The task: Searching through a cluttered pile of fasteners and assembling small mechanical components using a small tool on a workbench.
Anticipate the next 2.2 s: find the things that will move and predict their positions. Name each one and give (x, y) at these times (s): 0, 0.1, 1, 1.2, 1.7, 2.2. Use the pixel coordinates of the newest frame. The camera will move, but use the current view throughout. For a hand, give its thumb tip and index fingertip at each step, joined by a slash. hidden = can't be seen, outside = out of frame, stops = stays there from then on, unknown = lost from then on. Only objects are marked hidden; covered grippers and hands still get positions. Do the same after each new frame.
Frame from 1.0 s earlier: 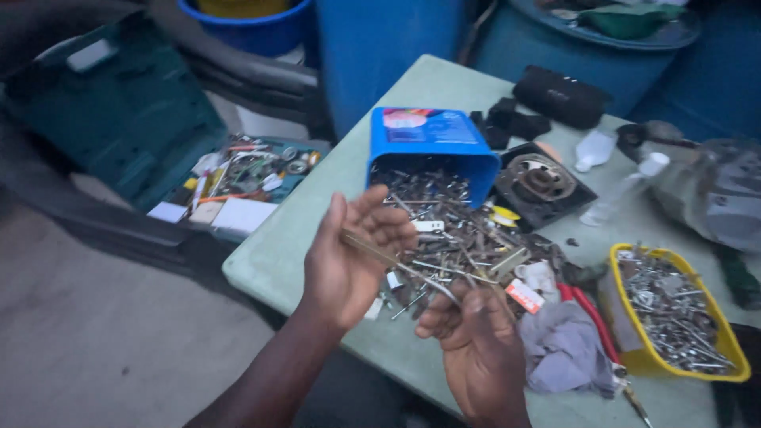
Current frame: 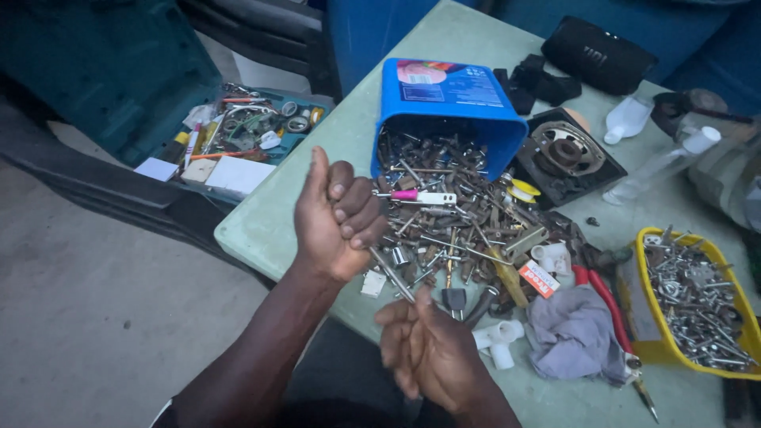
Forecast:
thin metal rod tool with brown handle: (372, 251) (371, 250) (376, 245) (378, 242) (385, 243) (390, 235)
left hand: (321, 152)/(338, 200) (320, 151)/(337, 197) (318, 153)/(340, 195) (319, 152)/(341, 194) (323, 150)/(346, 193) (328, 149)/(351, 190)
right hand: (424, 291)/(377, 317) (411, 292)/(393, 297) (415, 281)/(405, 302) (413, 287)/(415, 276) (419, 287)/(418, 266) (423, 280)/(438, 249)

